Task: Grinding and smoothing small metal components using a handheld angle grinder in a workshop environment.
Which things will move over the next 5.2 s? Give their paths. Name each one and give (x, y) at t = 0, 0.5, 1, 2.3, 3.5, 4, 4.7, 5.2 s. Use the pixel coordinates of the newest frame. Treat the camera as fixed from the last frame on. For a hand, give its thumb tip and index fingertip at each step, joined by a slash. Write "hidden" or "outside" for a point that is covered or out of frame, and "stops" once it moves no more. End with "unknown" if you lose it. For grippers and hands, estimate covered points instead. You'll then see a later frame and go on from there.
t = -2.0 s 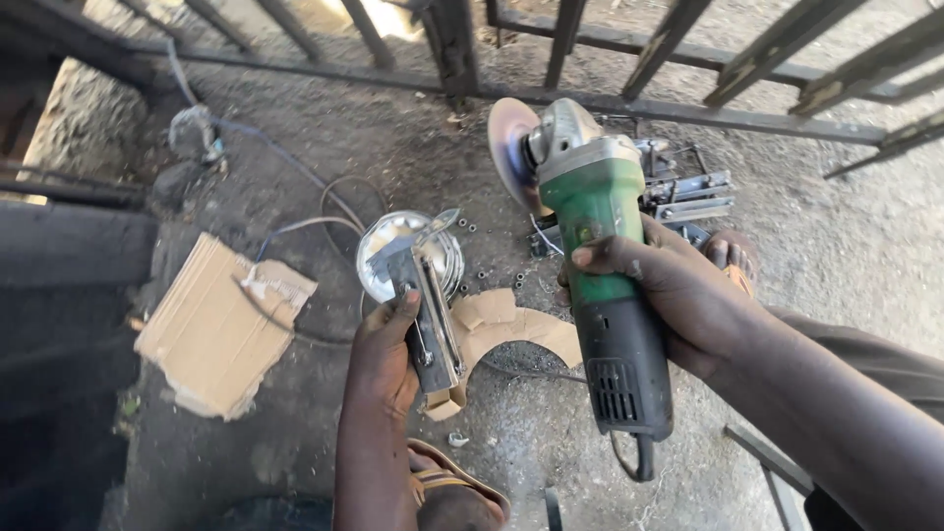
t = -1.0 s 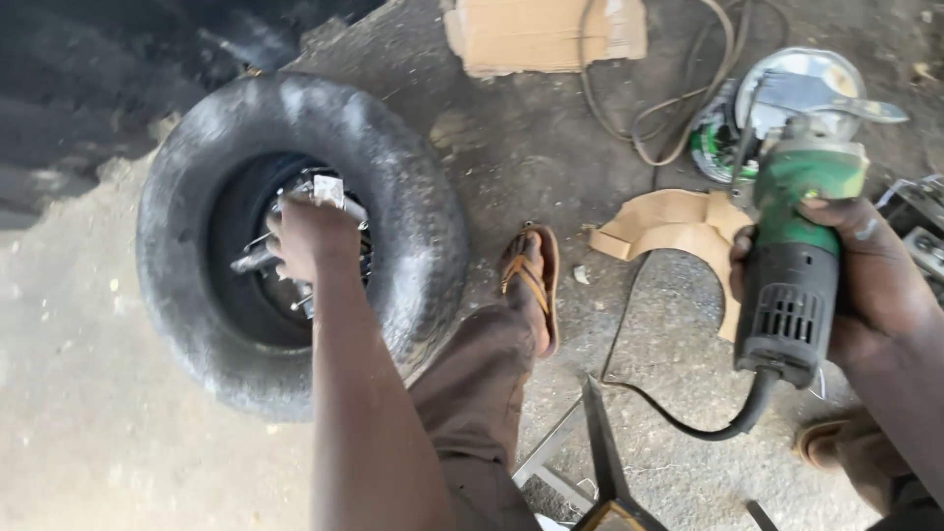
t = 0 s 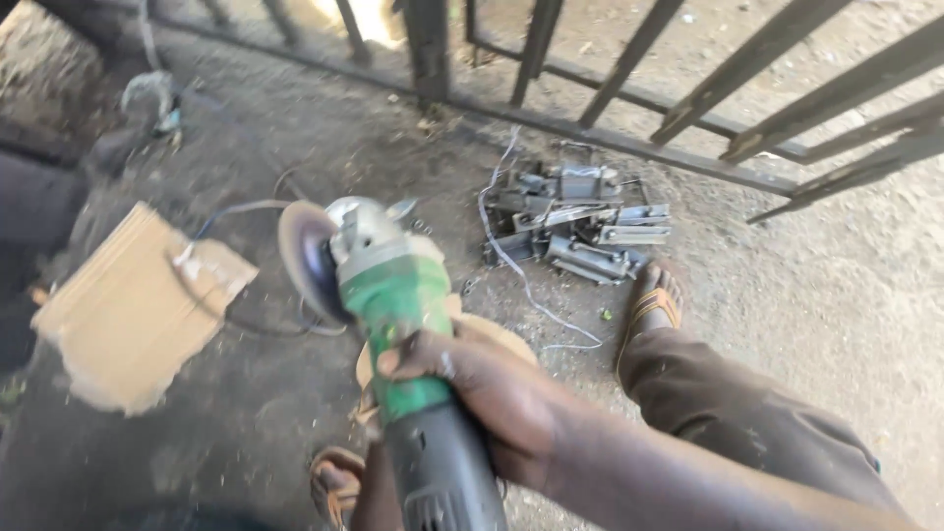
green angle grinder: (406, 347) (570, 217) (700, 182) (520, 336) (466, 375) (480, 364) stops
steel bracket with bolts: (516, 202) (516, 202) (510, 208) (354, 328) (351, 353) (358, 328) stops
left hand: (394, 430)/(398, 424) (511, 228)/(510, 255) (507, 190)/(487, 220) (286, 295)/(335, 277) (311, 280)/(342, 263) (319, 277)/(355, 256) (319, 275)/(352, 260) (319, 278)/(348, 263)
right hand: (390, 375)/(377, 355) (594, 230)/(561, 203) (617, 180)/(583, 198) (508, 346)/(501, 339) (465, 437)/(446, 355) (455, 408)/(463, 337) (468, 413)/(468, 377) (468, 405)/(464, 352)

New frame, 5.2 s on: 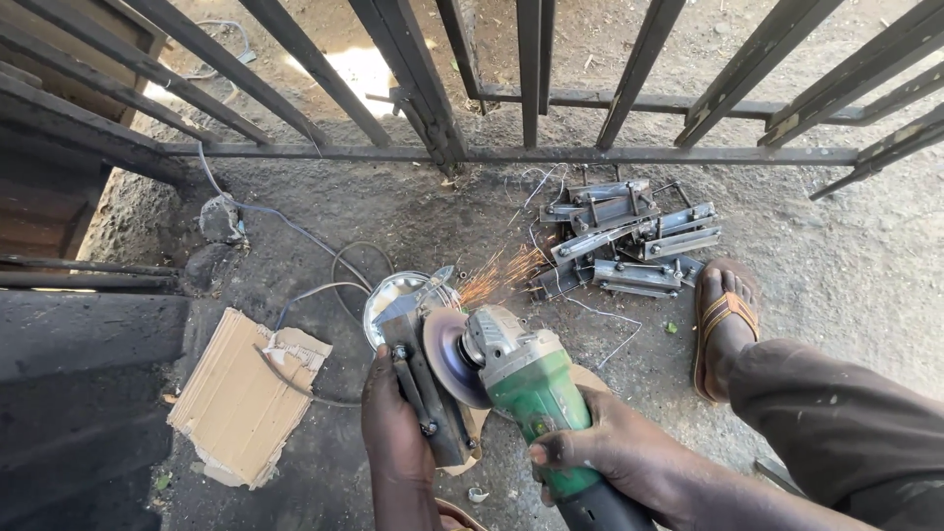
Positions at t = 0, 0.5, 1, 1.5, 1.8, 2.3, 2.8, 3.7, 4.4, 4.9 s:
steel bracket with bolts: (423, 386) (430, 396) (438, 400) (433, 408) (433, 412) (439, 406) (421, 413) (413, 408) stops
left hand: (383, 350)/(405, 330) (388, 351)/(414, 324) (401, 351)/(423, 332) (392, 353)/(418, 332) (396, 354)/(425, 336) (398, 351)/(418, 334) (383, 367)/(416, 346) (380, 369)/(397, 363) (381, 363)/(397, 358) (378, 364)/(392, 358)
right hand: (532, 455)/(523, 398) (533, 465)/(518, 398) (536, 462)/(520, 409) (532, 462)/(516, 415) (535, 475)/(523, 427) (538, 461)/(532, 377) (541, 480)/(521, 380) (545, 472)/(529, 389) (549, 470)/(526, 369) (552, 462)/(543, 399)

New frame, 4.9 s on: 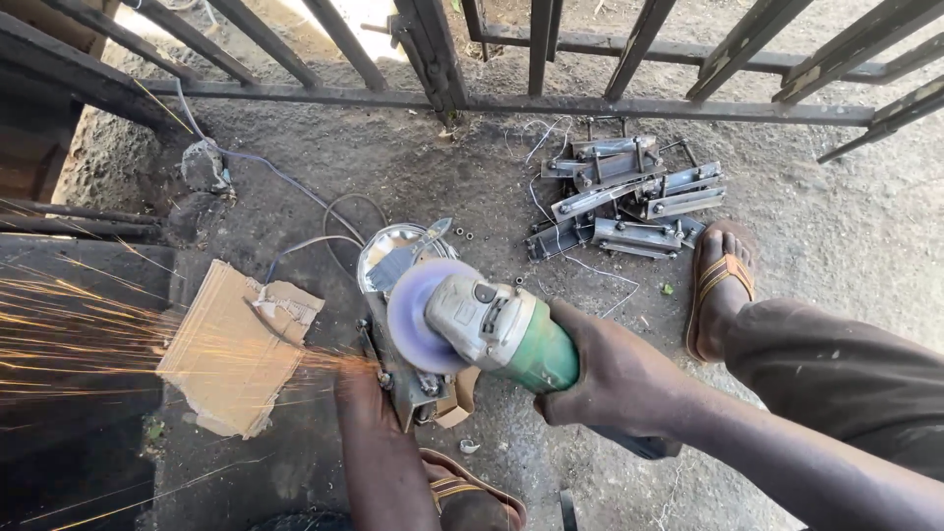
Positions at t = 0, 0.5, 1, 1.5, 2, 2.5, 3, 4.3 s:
steel bracket with bolts: (398, 363) (397, 362) (386, 367) (387, 352) (388, 358) (374, 345) (351, 349) (323, 332)
left hand: (366, 319)/(381, 313) (372, 325)/(391, 320) (351, 334)/(375, 314) (355, 321)/(382, 300) (358, 313)/(384, 293) (334, 317)/(353, 293) (294, 353)/(302, 360) (234, 360)/(278, 306)
right hand: (543, 415)/(535, 354) (531, 414)/(521, 350) (539, 420)/(540, 365) (533, 408)/(517, 344) (532, 416)/(509, 337) (532, 410)/(525, 347) (542, 403)/(557, 347) (537, 400)/(523, 333)

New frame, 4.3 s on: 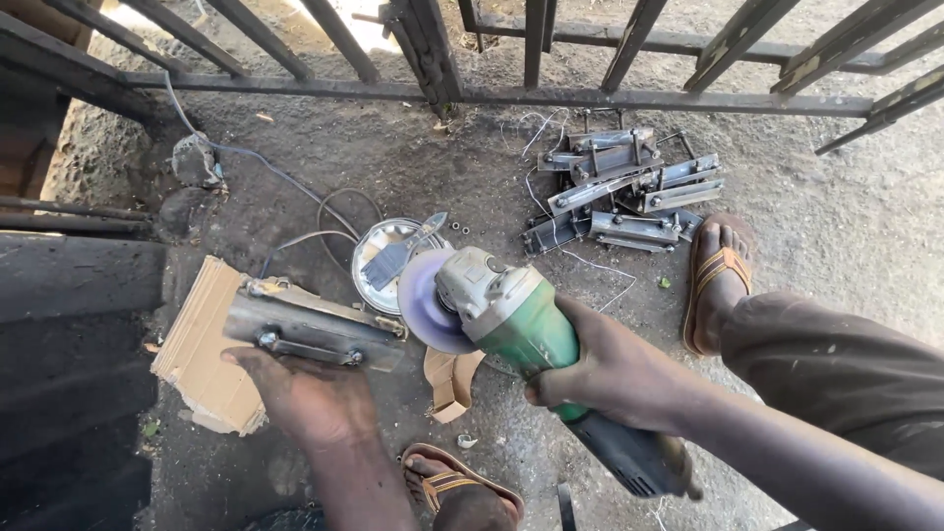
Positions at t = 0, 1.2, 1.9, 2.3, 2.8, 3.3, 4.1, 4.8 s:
green angle grinder: (537, 339) (523, 356) (527, 363) (530, 376) (549, 356) (550, 349) (547, 354) (547, 372)
steel bracket with bolts: (317, 329) (373, 336) (325, 345) (314, 350) (324, 340) (343, 312) (368, 314) (387, 303)
left hand: (226, 359)/(272, 303) (303, 314)/(345, 281) (239, 348)/(283, 314) (232, 360)/(266, 317) (234, 346)/(267, 355) (274, 340)/(297, 322) (302, 334)/(318, 299) (346, 316)/(379, 292)
right hand: (534, 399)/(520, 330) (532, 419)/(534, 363) (544, 424)/(563, 375) (548, 442)/(565, 389) (544, 405)/(529, 357) (545, 395)/(541, 362) (545, 388)/(544, 372) (553, 412)/(523, 372)

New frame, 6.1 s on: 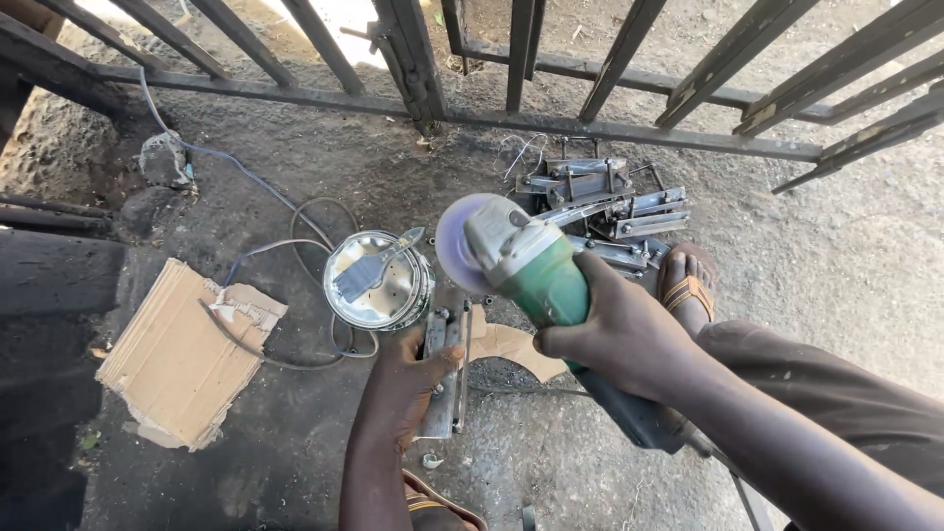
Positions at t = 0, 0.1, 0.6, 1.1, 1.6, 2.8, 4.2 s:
green angle grinder: (552, 292) (546, 300) (538, 304) (532, 300) (531, 308) (517, 361) (533, 321)
steel bracket with bolts: (444, 372) (450, 369) (452, 375) (436, 370) (438, 340) (334, 329) (359, 307)
left hand: (462, 347)/(441, 306) (467, 346)/(443, 310) (458, 360)/(443, 330) (455, 350)/(417, 315) (388, 299)/(410, 298) (316, 329)/(312, 319) (337, 316)/(338, 327)
right hand: (542, 345)/(562, 299) (542, 352)/(557, 284) (527, 363)/(556, 295) (533, 358)/(555, 308) (533, 362)/(555, 319) (533, 419)/(545, 365) (518, 377)/(551, 318)

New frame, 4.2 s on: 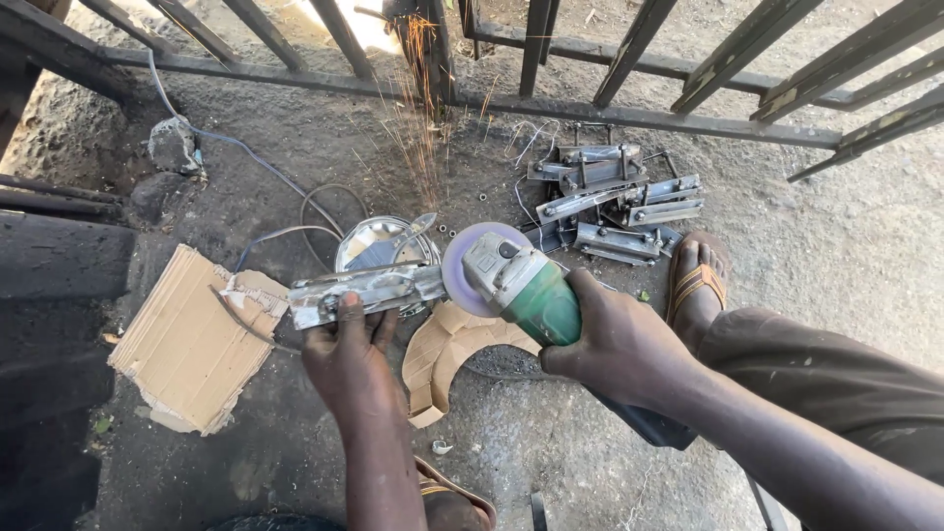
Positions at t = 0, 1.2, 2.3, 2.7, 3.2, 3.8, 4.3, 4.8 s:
green angle grinder: (544, 307) (582, 268) (561, 284) (547, 290) (550, 292) (544, 319) (541, 327) (544, 313)
steel bracket with bolts: (369, 292) (396, 315) (441, 323) stops
left hand: (347, 302)/(348, 312) (361, 300)/(378, 298) (336, 299)/(433, 298) (319, 309)/(424, 298) (322, 308)/(432, 299) (334, 311)/(441, 286) (318, 319)/(421, 299) (323, 316)/(431, 295)
right hand: (530, 363)/(562, 304) (557, 307)/(577, 269) (545, 328)/(565, 286) (535, 338)/(544, 280) (537, 338)/(545, 264) (539, 369)/(537, 297) (538, 379)/(536, 322) (533, 361)/(540, 290)

